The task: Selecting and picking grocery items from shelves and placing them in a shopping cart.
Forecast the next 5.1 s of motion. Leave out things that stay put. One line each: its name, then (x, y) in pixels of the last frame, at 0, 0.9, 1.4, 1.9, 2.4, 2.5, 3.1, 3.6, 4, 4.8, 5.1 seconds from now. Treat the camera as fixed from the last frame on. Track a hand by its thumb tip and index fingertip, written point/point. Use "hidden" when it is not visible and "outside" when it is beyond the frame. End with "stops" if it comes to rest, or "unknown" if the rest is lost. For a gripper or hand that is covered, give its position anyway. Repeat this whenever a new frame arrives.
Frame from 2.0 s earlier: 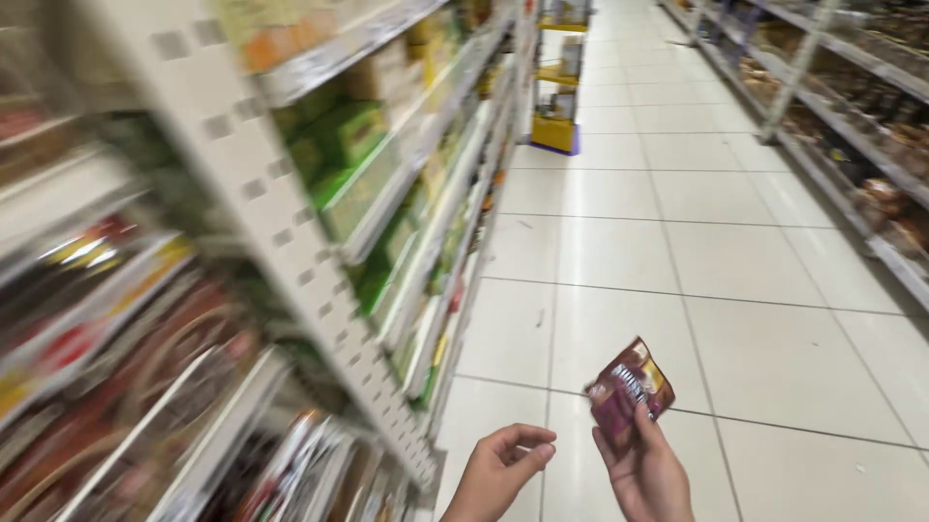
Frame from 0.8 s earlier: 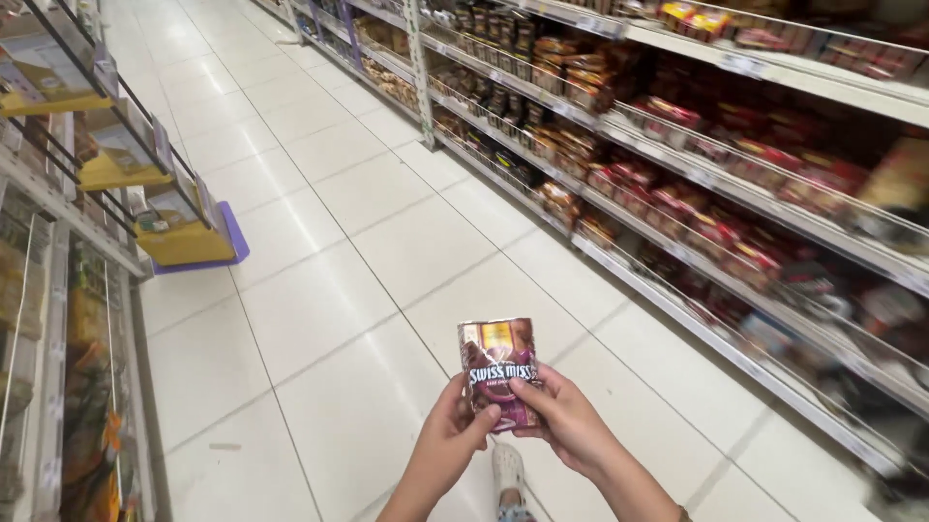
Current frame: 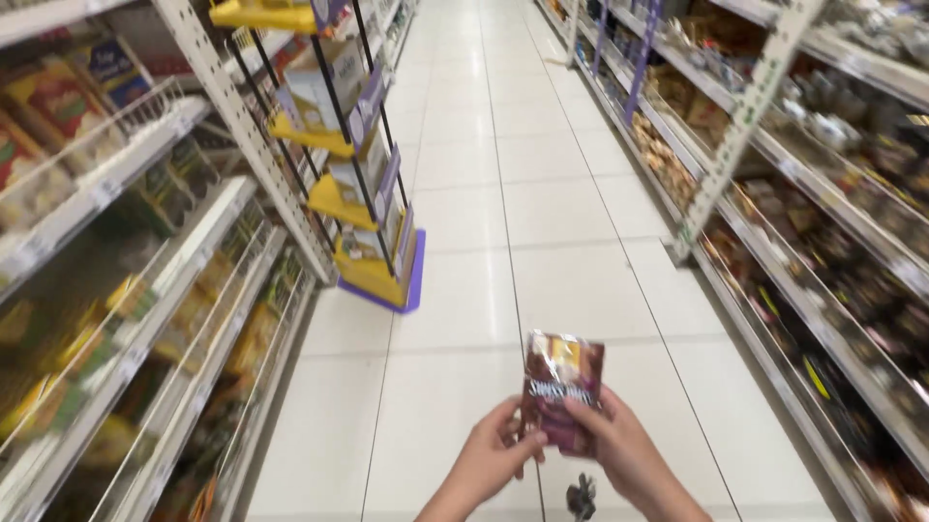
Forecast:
maroon Swiss Miss cocoa sachet: (562, 393) (536, 75) (544, 22) (506, 9) outside outside outside outside outside outside outside
left hand: (543, 438)/(535, 401) (481, 113)/(483, 114) (491, 39)/(495, 42) (489, 13)/(491, 16) outside outside outside outside outside outside outside
right hand: (573, 398)/(564, 388) (533, 79)/(533, 81) (541, 21)/(546, 22) (506, 5)/(505, 9) outside outside outside outside outside outside outside

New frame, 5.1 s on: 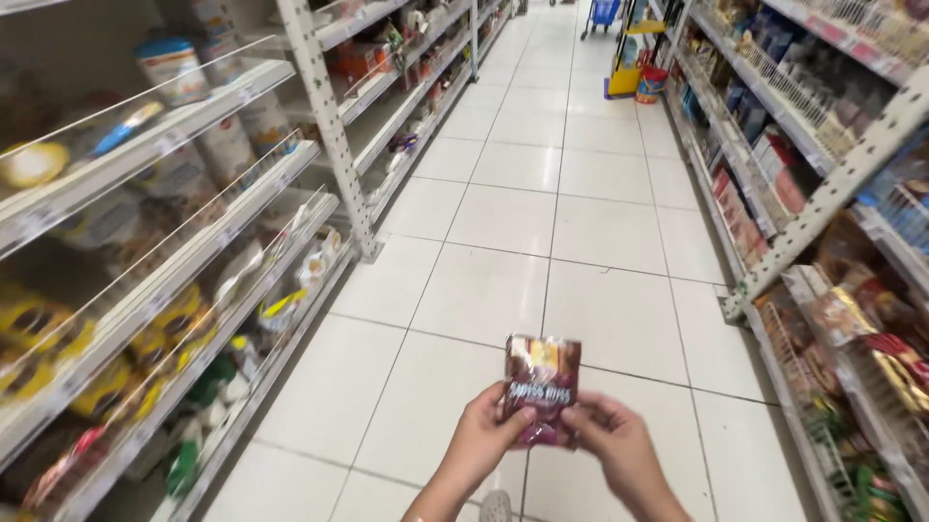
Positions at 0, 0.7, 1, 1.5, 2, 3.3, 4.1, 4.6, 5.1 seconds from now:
maroon Swiss Miss cocoa sachet: (541, 391) (559, 147) (547, 104) (562, 54) (571, 14) outside outside outside outside
left hand: (530, 410)/(531, 389) (555, 148)/(551, 142) (545, 101)/(542, 97) (562, 43)/(561, 45) (572, 8)/(572, 12) outside outside outside outside
right hand: (573, 416)/(565, 400) (577, 165)/(575, 167) (563, 117)/(561, 118) (572, 65)/(572, 68) (581, 18)/(582, 20) outside outside outside outside

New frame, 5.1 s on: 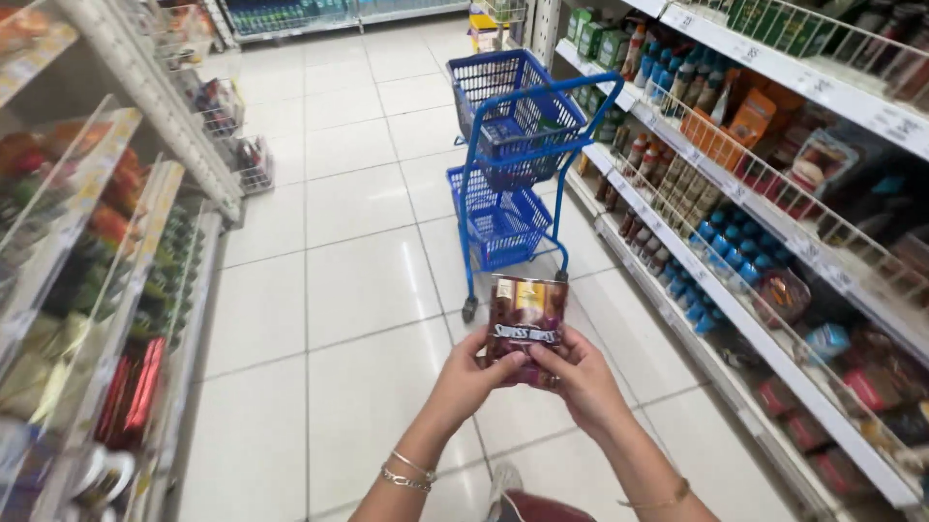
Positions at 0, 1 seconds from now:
maroon Swiss Miss cocoa sachet: (525, 331) (519, 73)
left hand: (519, 363)/(515, 340) (508, 76)/(510, 70)
right hand: (537, 353)/(533, 333) (551, 71)/(555, 65)

